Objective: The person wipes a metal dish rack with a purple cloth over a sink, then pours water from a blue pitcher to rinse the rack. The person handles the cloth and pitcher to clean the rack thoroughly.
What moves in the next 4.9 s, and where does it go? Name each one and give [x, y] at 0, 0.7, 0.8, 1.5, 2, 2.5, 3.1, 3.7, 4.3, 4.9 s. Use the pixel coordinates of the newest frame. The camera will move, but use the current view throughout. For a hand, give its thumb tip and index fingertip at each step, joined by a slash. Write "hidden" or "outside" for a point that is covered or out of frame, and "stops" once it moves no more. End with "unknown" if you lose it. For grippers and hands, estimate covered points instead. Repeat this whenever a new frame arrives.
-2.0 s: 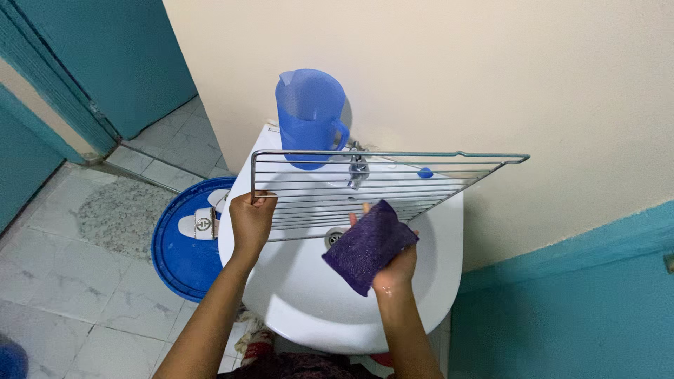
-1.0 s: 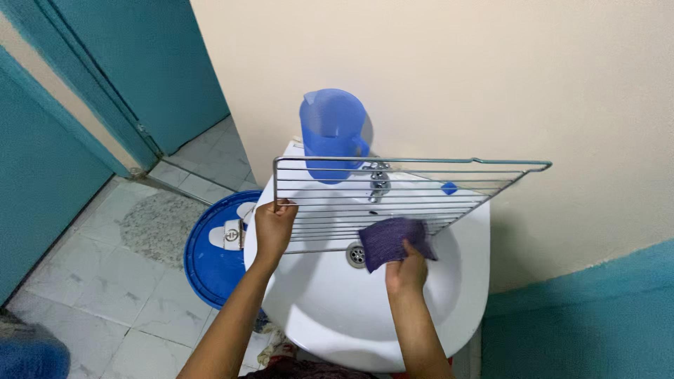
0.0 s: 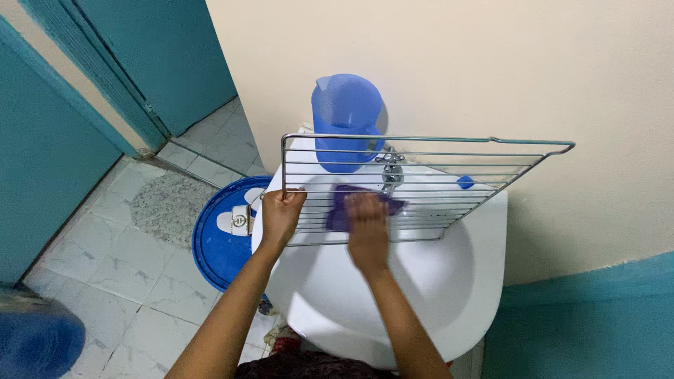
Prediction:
purple cloth: [361, 210] [382, 206] [434, 208] [399, 200] [347, 200] [457, 203] [338, 211] [409, 206] [430, 203] [436, 204]
left hand: [303, 192]/[291, 212] [295, 196]/[287, 210] [294, 192]/[287, 206] [308, 179]/[296, 205] [313, 176]/[311, 197] [313, 184]/[294, 208] [296, 181]/[294, 203] [294, 178]/[291, 201] [292, 172]/[291, 199] [304, 200]/[296, 189]
right hand: [357, 226]/[351, 197] [366, 202]/[363, 197] [418, 204]/[415, 199] [382, 195]/[376, 188] [330, 194]/[327, 191] [443, 204]/[445, 197] [320, 217]/[314, 210] [396, 206]/[388, 203] [417, 199]/[413, 194] [423, 200]/[421, 196]

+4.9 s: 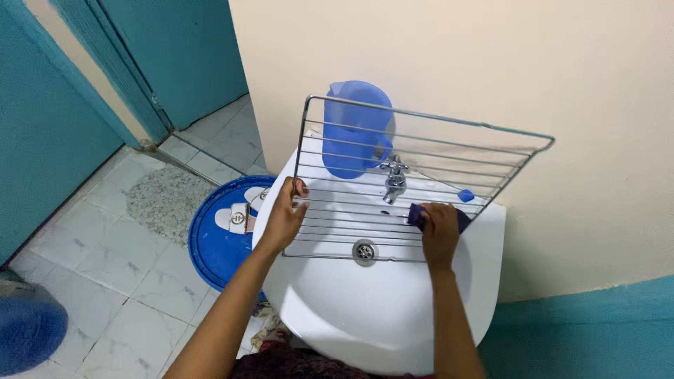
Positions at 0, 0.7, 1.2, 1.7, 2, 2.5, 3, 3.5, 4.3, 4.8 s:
purple cloth: [438, 217] [335, 210] [402, 211] [333, 213] [375, 213] [339, 216] [337, 217] [379, 214] [367, 218] [340, 224]
left hand: [310, 201]/[303, 190] [301, 212]/[302, 206] [300, 208]/[311, 211] [303, 216]/[308, 214] [304, 212]/[305, 220] [304, 217]/[307, 209] [304, 219]/[306, 212] [306, 217]/[305, 219] [307, 221]/[306, 226] [304, 226]/[310, 214]
right hand: [425, 212]/[424, 208] [305, 203]/[313, 197] [374, 204]/[380, 199] [300, 206]/[303, 198] [347, 204]/[352, 198] [301, 211]/[308, 205] [299, 207]/[300, 205] [349, 202]/[348, 203] [340, 212]/[335, 211] [305, 218]/[302, 212]

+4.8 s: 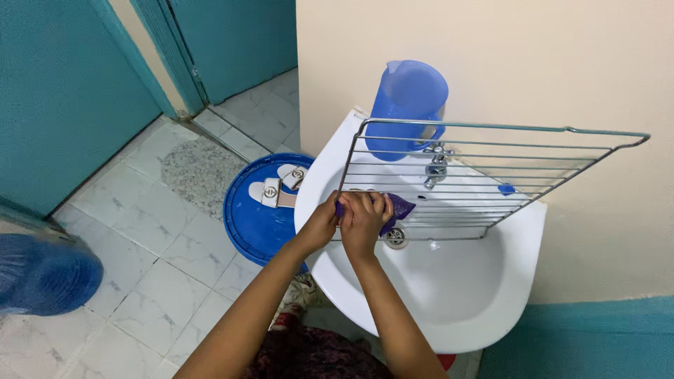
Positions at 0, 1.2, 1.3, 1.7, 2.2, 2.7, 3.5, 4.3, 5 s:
metal wire rack: [449, 186] [446, 185] [445, 185] [445, 183] [444, 182] [446, 186] [433, 189] [417, 189] [412, 187]
purple cloth: [379, 210] [375, 207] [374, 207] [376, 208] [389, 208] [398, 210] [402, 205] [494, 210] [394, 204]
left hand: [341, 209]/[347, 198] [343, 207]/[350, 198] [342, 207]/[349, 198] [340, 209]/[347, 197] [343, 204]/[344, 207] [349, 206]/[345, 209] [337, 185]/[339, 202] [329, 182]/[331, 196] [323, 182]/[320, 196]
right hand: [346, 200]/[343, 194] [347, 197]/[347, 193] [344, 197]/[343, 193] [342, 197]/[343, 193] [357, 197]/[356, 194] [371, 202]/[367, 198] [374, 198]/[373, 192] [500, 214]/[501, 201] [401, 208]/[399, 193]

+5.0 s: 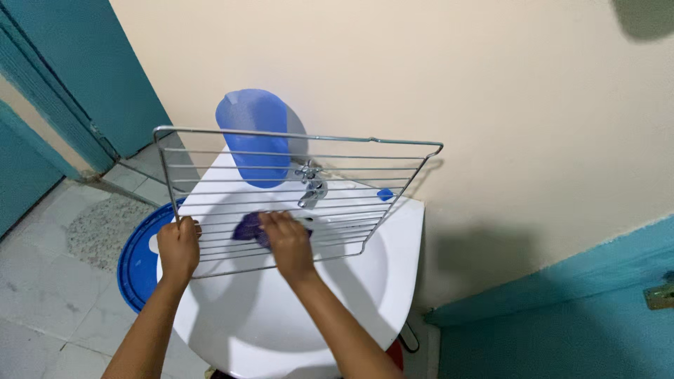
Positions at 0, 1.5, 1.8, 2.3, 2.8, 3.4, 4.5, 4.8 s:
metal wire rack: [295, 205] [263, 210] [263, 209] [263, 205] [257, 211] [260, 222] [288, 196] [277, 201]
purple cloth: [263, 228] [364, 222] [368, 210] [367, 206] [358, 228] [364, 228] [372, 242] [363, 251]
left hand: [188, 221]/[193, 235] [164, 232]/[176, 242] [163, 230]/[177, 240] [167, 227]/[178, 241] [152, 233]/[166, 246] [148, 253]/[157, 266] [370, 224]/[363, 212] [350, 222]/[337, 220]
right hand: [273, 231]/[266, 216] [375, 214]/[377, 206] [379, 202]/[383, 194] [380, 199]/[383, 192] [368, 213]/[373, 206] [377, 210]/[377, 205] [386, 222]/[381, 222] [373, 236]/[375, 228]

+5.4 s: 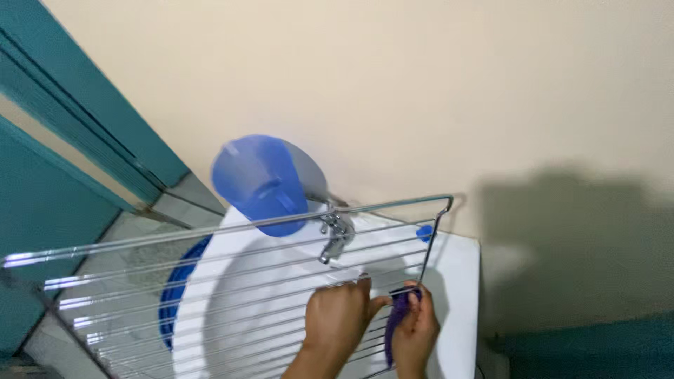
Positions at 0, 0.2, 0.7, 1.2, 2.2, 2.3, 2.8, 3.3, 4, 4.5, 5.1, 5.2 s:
metal wire rack: [263, 311] [255, 303] outside outside outside outside outside outside outside outside outside [283, 369]
purple cloth: [399, 320] [388, 273] [440, 290] outside outside outside outside [414, 365] [394, 320] [353, 366] [306, 350] [329, 331]
left hand: [389, 300]/[360, 292] [357, 276]/[335, 270] [311, 296]/[300, 292] [384, 343]/[377, 324] [385, 378]/[389, 342] [379, 370]/[385, 346] [384, 372]/[389, 344] [384, 320]/[389, 317] [368, 303]/[373, 309] [343, 314]/[345, 308] [289, 295]/[297, 297] [260, 285]/[268, 293]
right hand: [415, 298]/[409, 283] [399, 249]/[393, 233] [445, 269]/[469, 254] [425, 344]/[439, 328] [478, 348]/outside [466, 343]/outside [479, 324]/outside [442, 324]/[380, 250] [420, 291]/[389, 230] [393, 333]/[353, 291] [291, 321]/[330, 324] [319, 315]/[358, 289]

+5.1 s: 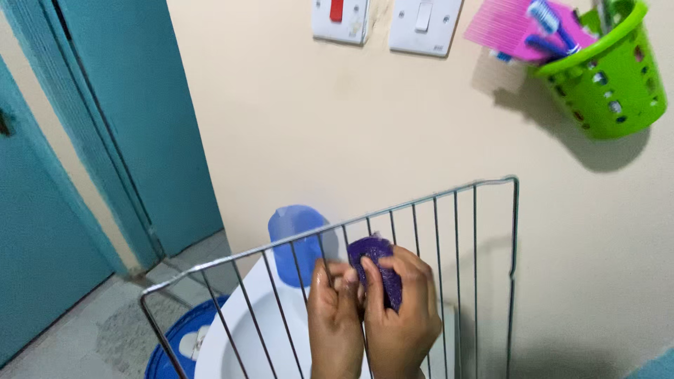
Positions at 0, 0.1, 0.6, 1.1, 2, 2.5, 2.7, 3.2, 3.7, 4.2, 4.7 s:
metal wire rack: [353, 321] [340, 316] [347, 278] [348, 285] [331, 302] [313, 289] [316, 288] [326, 294] [326, 294] [331, 289] [326, 288]
purple cloth: [375, 272] [369, 294] [406, 340] [404, 317] [377, 317] [270, 303] [308, 301] [392, 330] [349, 300] [334, 297] [368, 299]
left hand: [350, 269]/[353, 273] [332, 265]/[335, 272] [241, 252]/[257, 258] [221, 288]/[230, 313] [225, 273]/[231, 292] [221, 262]/[224, 282] [224, 262]/[219, 292] [238, 254]/[236, 279] stops
right hand: [368, 260]/[388, 256] [364, 285]/[387, 269] [378, 318]/[389, 315] [375, 305]/[384, 307] [360, 313]/[357, 309] [239, 304]/[235, 300] [285, 307]/[282, 299] [405, 313]/[416, 309] [348, 301]/[344, 293] [314, 286]/[313, 278] [355, 292]/[352, 293]

